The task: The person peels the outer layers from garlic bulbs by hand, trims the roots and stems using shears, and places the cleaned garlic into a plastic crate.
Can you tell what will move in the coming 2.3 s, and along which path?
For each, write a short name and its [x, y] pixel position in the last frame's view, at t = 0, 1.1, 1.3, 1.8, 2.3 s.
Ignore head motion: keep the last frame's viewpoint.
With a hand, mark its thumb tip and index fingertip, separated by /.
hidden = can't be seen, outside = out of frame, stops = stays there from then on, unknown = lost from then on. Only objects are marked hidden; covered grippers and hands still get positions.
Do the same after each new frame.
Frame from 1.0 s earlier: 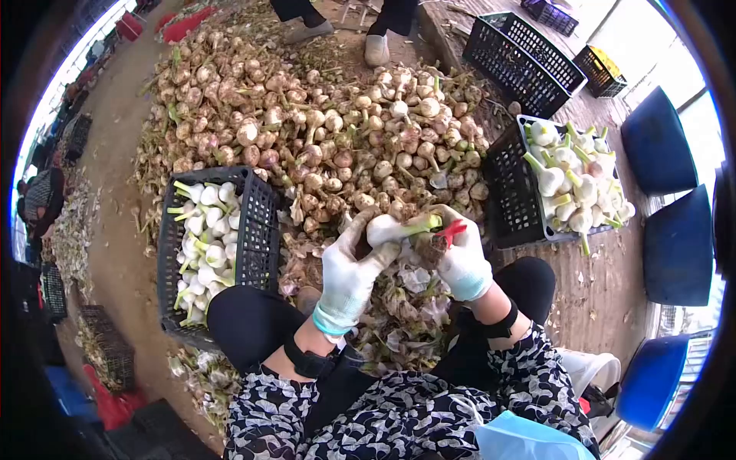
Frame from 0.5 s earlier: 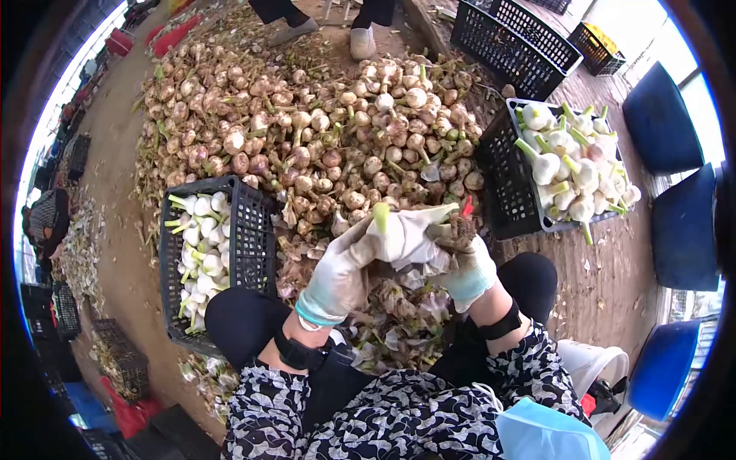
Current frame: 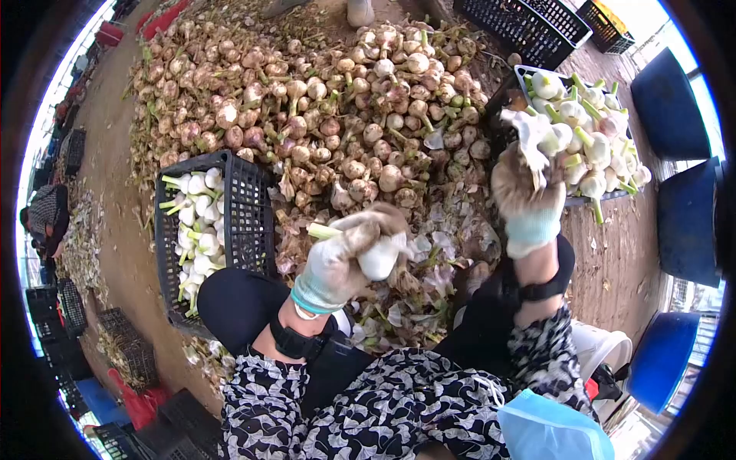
white garlic bulb with green stem: [377, 255] [347, 229] [211, 235] hidden hidden
red-handled cutting tool: hidden [404, 219] [417, 184] [426, 192] [445, 209]
left hand: [366, 226]/[395, 232] [323, 198]/[344, 193] [225, 203]/[192, 186] [300, 206]/[272, 185] [336, 214]/[357, 197]
right hand: [552, 153]/[529, 137] [369, 245]/[357, 207] [405, 215]/[397, 208] [348, 180]/[341, 175] [407, 204]/[390, 174]

